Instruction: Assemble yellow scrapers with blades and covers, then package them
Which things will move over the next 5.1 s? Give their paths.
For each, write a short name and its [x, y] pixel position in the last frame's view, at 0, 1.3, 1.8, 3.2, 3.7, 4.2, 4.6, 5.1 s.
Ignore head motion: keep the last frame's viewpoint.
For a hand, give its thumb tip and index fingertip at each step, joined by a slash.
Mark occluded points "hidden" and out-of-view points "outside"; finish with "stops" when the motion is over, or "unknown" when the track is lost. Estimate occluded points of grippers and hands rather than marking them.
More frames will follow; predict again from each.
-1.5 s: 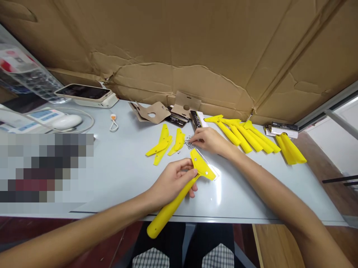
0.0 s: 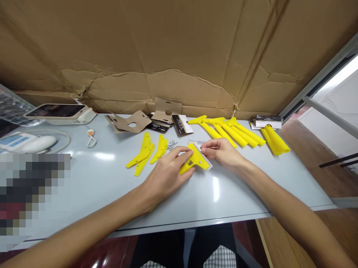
yellow scraper with blade: [189, 164] [172, 180] [173, 186] [174, 184] [172, 184] [174, 181] [174, 181] [178, 178]
small silver screw: [200, 149] [196, 155] [196, 157] [198, 156] [194, 154] [195, 153] [193, 149] [195, 149]
left hand: [192, 168]/[196, 155] [187, 156]/[186, 172] [193, 164]/[186, 175] [194, 170]/[187, 175] [194, 167]/[185, 171] [190, 161]/[191, 165] [184, 157]/[187, 158] [186, 157]/[187, 161]
right hand: [199, 151]/[200, 150] [198, 156]/[196, 158] [198, 157]/[197, 160] [195, 157]/[201, 155] [194, 154]/[197, 152] [192, 153]/[197, 147] [203, 141]/[206, 138] [248, 172]/[247, 158]

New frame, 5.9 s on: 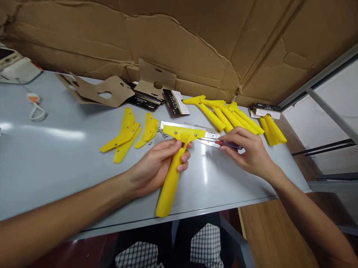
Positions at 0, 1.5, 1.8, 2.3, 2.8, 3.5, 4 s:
purple-handled screwdriver: [225, 144] [215, 136] [216, 138] [226, 140] [239, 134] [227, 129] [223, 137]
right hand: [223, 145]/[218, 142] [222, 137]/[209, 134] [220, 139]/[210, 135] [224, 142]/[219, 139] [239, 134]/[236, 123] [226, 135]/[227, 119] [227, 142]/[219, 138]

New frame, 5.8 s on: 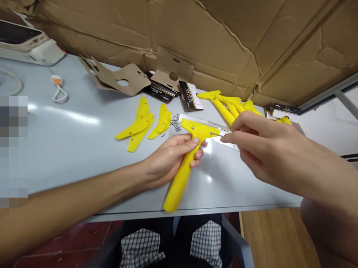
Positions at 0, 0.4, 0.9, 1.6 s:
purple-handled screwdriver: [232, 138] [239, 127] [239, 133] [247, 138]
right hand: [245, 143]/[228, 145] [243, 130]/[242, 129] [241, 135]/[242, 135] [235, 136]/[249, 142]

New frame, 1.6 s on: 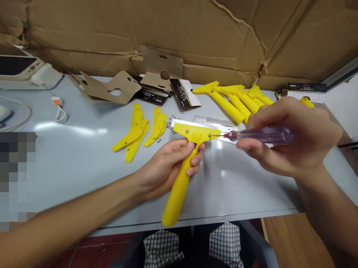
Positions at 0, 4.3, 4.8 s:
purple-handled screwdriver: [249, 136] [235, 128] [234, 129]
right hand: [232, 135]/[253, 140] [261, 129]/[271, 97] unknown

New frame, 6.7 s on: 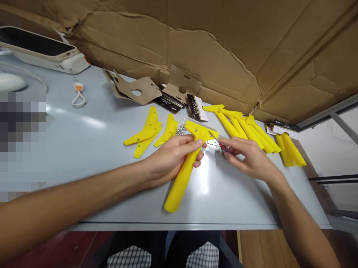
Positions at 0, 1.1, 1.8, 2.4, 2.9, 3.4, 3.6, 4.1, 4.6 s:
yellow scraper with blade: [188, 163] [175, 134] [179, 126] [181, 108] [185, 115] [196, 129] [198, 128] [200, 146] [212, 137]
purple-handled screwdriver: [225, 148] [222, 159] [222, 159] [222, 159] hidden hidden hidden hidden hidden
black and white packaging card: [196, 108] [196, 108] [206, 108] [244, 122] [215, 153] [209, 164] [209, 164] [200, 153] [215, 142]
small silver screw: [210, 133] [184, 106] [192, 100] [184, 88] [176, 74] [195, 90] [199, 88] hidden hidden
left hand: [206, 141]/[205, 148] [188, 125]/[183, 118] [189, 120]/[190, 115] [181, 96]/[177, 97] [194, 112]/[187, 106] [206, 134]/[200, 123] [207, 132]/[202, 122] [210, 145]/[201, 142] [203, 131]/[205, 125]
right hand: [228, 155]/[215, 143] [218, 141]/[218, 138] [211, 119]/[207, 114] [240, 129]/[237, 126] [218, 161]/[214, 161] [219, 146]/[222, 161] [221, 144]/[221, 154] [218, 152]/[212, 144] [213, 151]/[216, 139]

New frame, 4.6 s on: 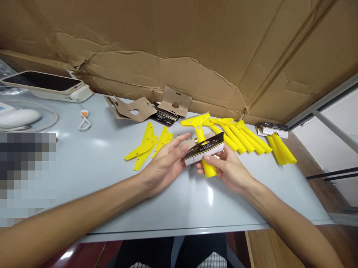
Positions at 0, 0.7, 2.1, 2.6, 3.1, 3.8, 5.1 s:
yellow scraper with blade: [202, 144] [199, 153] [199, 179] [203, 183] [209, 186] [205, 186] [205, 186]
purple-handled screwdriver: hidden hidden hidden [217, 140] [225, 151] stops
black and white packaging card: [204, 149] [184, 128] [191, 148] [197, 153] [209, 158] [204, 159] [204, 159]
left hand: [191, 140]/[195, 134] [183, 133]/[172, 118] [185, 143]/[187, 142] [192, 150]/[193, 149] [200, 154]/[202, 153] [176, 189]/[177, 166] [180, 184]/[180, 163]
right hand: [202, 157]/[206, 146] [200, 175]/[205, 141] [218, 159]/[212, 160] [222, 143]/[221, 143] [213, 185]/[207, 173] [223, 190]/[227, 166] [222, 190]/[220, 169]

